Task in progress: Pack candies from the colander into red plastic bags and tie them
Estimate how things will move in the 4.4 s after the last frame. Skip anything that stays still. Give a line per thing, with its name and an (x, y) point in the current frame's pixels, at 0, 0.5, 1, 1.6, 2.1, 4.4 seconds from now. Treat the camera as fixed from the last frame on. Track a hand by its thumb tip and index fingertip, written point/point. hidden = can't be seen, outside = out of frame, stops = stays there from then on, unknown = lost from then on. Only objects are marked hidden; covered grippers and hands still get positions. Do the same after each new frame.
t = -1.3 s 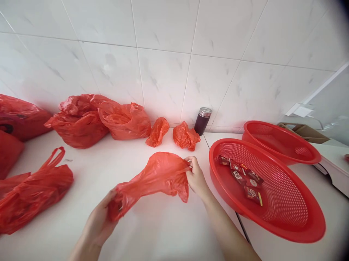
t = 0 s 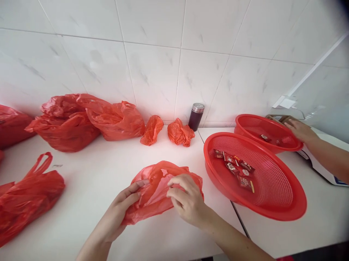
red plastic bag: (159, 191) (156, 201) (171, 198) (168, 191) (162, 186) (156, 189)
handful of red candy packets: (233, 168) (233, 168) (230, 163) (193, 185) (178, 195) (178, 195)
handful of red candy packets: hidden hidden hidden (241, 169) (241, 169) (191, 176)
left hand: (145, 193)/(148, 183) (130, 185)/(134, 172) (145, 188)/(147, 175) (152, 185)/(148, 170) (152, 186)/(145, 171) (142, 197)/(142, 187)
right hand: (175, 190)/(165, 196) (189, 209)/(175, 191) (323, 123)/(315, 129) (190, 171)/(182, 163) (186, 172)/(175, 169) (188, 177)/(182, 172)

